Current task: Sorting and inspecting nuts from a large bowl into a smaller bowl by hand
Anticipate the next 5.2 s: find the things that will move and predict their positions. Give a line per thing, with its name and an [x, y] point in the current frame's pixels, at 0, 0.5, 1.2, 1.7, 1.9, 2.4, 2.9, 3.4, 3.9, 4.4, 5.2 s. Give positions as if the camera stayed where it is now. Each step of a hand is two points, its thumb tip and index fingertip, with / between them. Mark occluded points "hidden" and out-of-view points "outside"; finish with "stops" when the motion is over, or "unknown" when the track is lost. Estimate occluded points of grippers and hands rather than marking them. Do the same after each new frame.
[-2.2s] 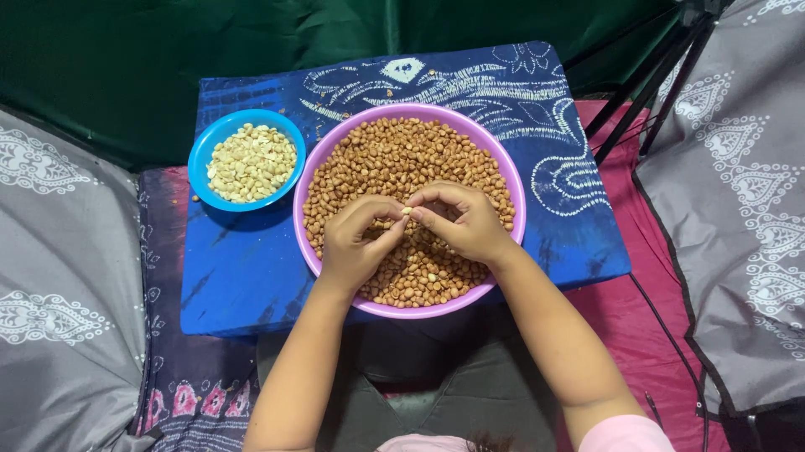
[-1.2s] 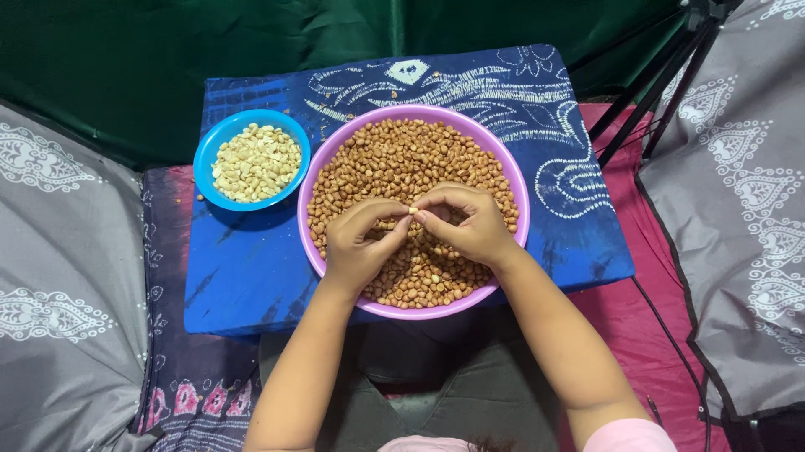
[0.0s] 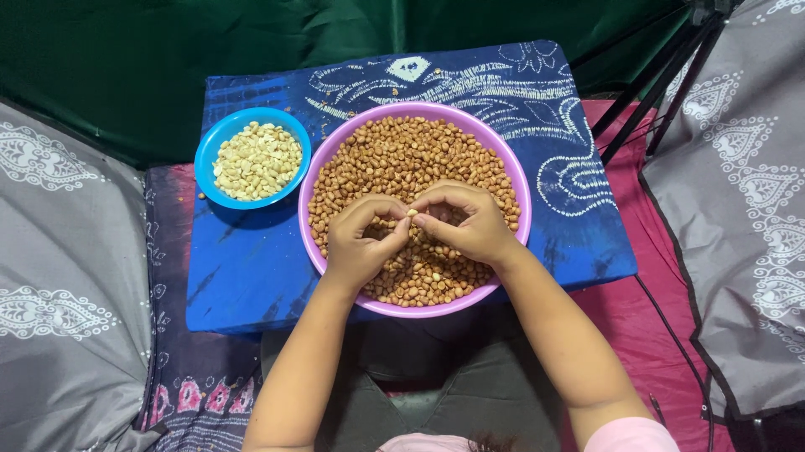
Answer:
left hand: [414, 214]/[406, 215] [410, 214]/[402, 217] [407, 213]/[402, 188] [408, 211]/[409, 204] [409, 211]/[412, 207] [406, 209]/[409, 205] [418, 218]/[420, 207] [412, 215]/[414, 199] stops

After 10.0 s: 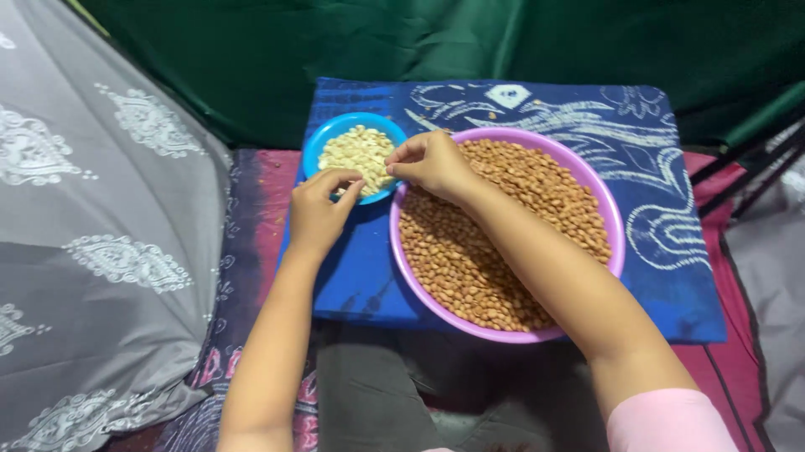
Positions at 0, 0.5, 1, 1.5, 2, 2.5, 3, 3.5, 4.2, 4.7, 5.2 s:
pale peanut: [362, 182] [378, 183] hidden hidden hidden hidden hidden hidden hidden hidden hidden
left hand: [362, 180]/[361, 178] [373, 190]/[377, 185] [406, 219]/[409, 211] [405, 231]/[408, 225] [409, 230]/[410, 222] [413, 231]/[411, 223] [418, 232]/[419, 222] [417, 231]/[422, 225] [415, 233]/[417, 215] [412, 230]/[412, 216] [416, 231]/[418, 227]
right hand: [389, 170]/[387, 161] [387, 179]/[381, 173] [465, 186]/[460, 181] [454, 210]/[449, 207] [426, 231]/[419, 218] [420, 227]/[415, 221] [422, 223]/[417, 221] [421, 222]/[420, 221] [434, 217]/[425, 218] [421, 222]/[418, 223] [422, 222]/[419, 220]

